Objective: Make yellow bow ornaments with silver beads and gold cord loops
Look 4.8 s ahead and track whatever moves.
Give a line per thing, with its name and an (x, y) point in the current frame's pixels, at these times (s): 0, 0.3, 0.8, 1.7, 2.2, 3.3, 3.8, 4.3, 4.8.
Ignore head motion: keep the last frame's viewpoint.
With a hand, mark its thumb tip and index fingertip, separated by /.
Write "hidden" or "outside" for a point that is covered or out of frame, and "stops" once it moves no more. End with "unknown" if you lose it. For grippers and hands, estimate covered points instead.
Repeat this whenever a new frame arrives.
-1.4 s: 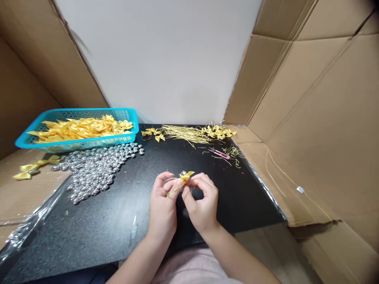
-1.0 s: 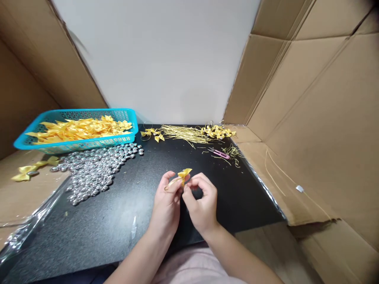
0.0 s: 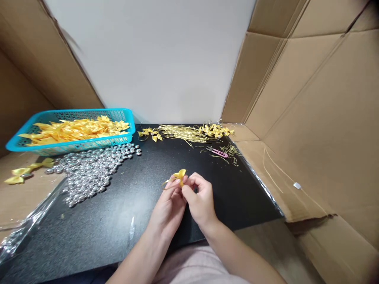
yellow bow with silver bead and gold cord: (180, 175) (181, 174) (183, 177) (183, 175) (178, 175) (186, 199) (185, 203) (188, 206) (188, 210)
left hand: (182, 180)/(178, 175) (180, 178)/(172, 175) (183, 180)/(173, 177) (182, 180)/(171, 176) (179, 179)/(173, 176) (182, 195)/(167, 197) (181, 198)/(166, 201) (183, 202)/(169, 206) (184, 205)/(169, 209)
right hand: (184, 187)/(190, 195) (187, 186)/(184, 192) (185, 187)/(189, 195) (185, 185)/(184, 193) (183, 185)/(185, 194) (179, 172)/(177, 178) (179, 165)/(176, 171) (185, 160)/(183, 164) (185, 158)/(184, 162)

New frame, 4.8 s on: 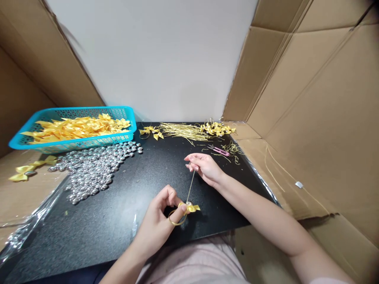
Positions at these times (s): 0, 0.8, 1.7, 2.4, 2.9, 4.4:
yellow bow with silver bead and gold cord: (190, 208) (191, 202) (189, 200) (186, 197) (187, 198) (186, 202)
left hand: (186, 203)/(171, 207) (192, 208)/(191, 205) (186, 203)/(187, 204) (184, 198)/(184, 202) (189, 199)/(191, 201) (184, 200)/(186, 202)
right hand: (186, 156)/(185, 160) (188, 156)/(187, 159) (203, 160)/(205, 171) (187, 147)/(190, 154) (172, 168)/(173, 179) (212, 134)/(223, 142)

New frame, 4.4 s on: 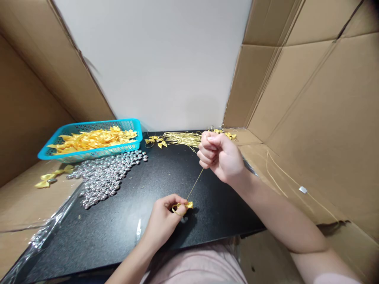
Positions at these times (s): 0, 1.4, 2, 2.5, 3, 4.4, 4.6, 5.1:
yellow bow with silver bead and gold cord: (186, 205) (191, 208) (190, 208) (186, 201) (189, 201) (189, 194) (189, 193) (183, 192)
left hand: (186, 205)/(188, 208) (194, 215)/(196, 212) (188, 212)/(191, 214) (187, 204)/(188, 207) (189, 205)/(192, 206) (189, 200)/(192, 196) (190, 199)/(192, 195) (181, 199)/(181, 195)
right hand: (206, 142)/(216, 148) (218, 123)/(230, 138) (224, 122)/(237, 140) (224, 143)/(238, 158) (227, 125)/(240, 143) (224, 129)/(221, 134) (199, 130)/(191, 134) (188, 197)/(187, 189)

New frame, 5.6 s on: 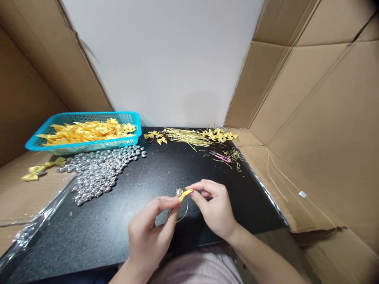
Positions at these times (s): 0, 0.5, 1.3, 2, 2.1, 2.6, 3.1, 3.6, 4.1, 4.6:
yellow bow with silver bead and gold cord: (184, 195) (182, 198) (169, 193) (173, 198) (175, 200) (176, 202) (174, 185) (180, 167) (175, 171) (175, 173)
left hand: (175, 208)/(179, 209) (181, 202)/(179, 200) (166, 198)/(171, 196) (172, 197)/(173, 189) (174, 200)/(174, 189) (175, 204)/(178, 198) (172, 189)/(175, 186) (177, 174)/(180, 177) (172, 174)/(172, 173) (173, 175)/(175, 176)
right hand: (189, 192)/(184, 192) (185, 195)/(187, 201) (244, 180)/(235, 187) (199, 191)/(193, 185) (190, 196)/(182, 192) (187, 189)/(184, 195) (182, 187)/(178, 185) (181, 170)/(181, 173) (179, 173)/(177, 177) (181, 175)/(174, 164)

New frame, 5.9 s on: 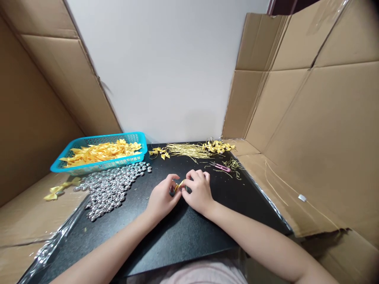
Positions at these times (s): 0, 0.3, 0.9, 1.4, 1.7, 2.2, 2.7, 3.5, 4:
yellow bow with silver bead and gold cord: (177, 187) (178, 188) (177, 184) (178, 185) (178, 186) (178, 187) (177, 188) (163, 175) (166, 168)
left hand: (179, 189)/(179, 181) (179, 189)/(181, 182) (177, 186)/(177, 180) (178, 187)/(179, 181) (179, 189)/(180, 183) (179, 191)/(181, 185) (178, 189)/(180, 184) (163, 174)/(162, 172) (164, 173)/(163, 171)
right hand: (183, 187)/(182, 188) (182, 188)/(181, 188) (181, 189)/(177, 182) (182, 186)/(179, 182) (183, 187)/(181, 189) (183, 191)/(183, 192) (180, 199)/(183, 198) (207, 160)/(205, 164) (176, 185)/(168, 191)

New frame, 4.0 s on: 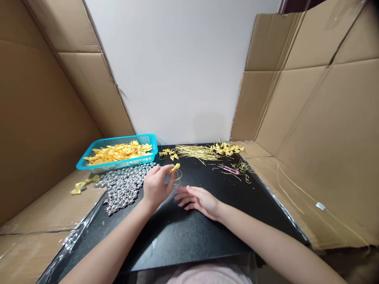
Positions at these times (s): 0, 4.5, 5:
yellow bow with silver bead and gold cord: (175, 168) (188, 181) (189, 184)
left hand: (173, 173)/(173, 171) (192, 185)/(192, 185) (189, 182)/(191, 184)
right hand: (185, 185)/(177, 191) (186, 184)/(187, 189) (188, 189)/(188, 195)

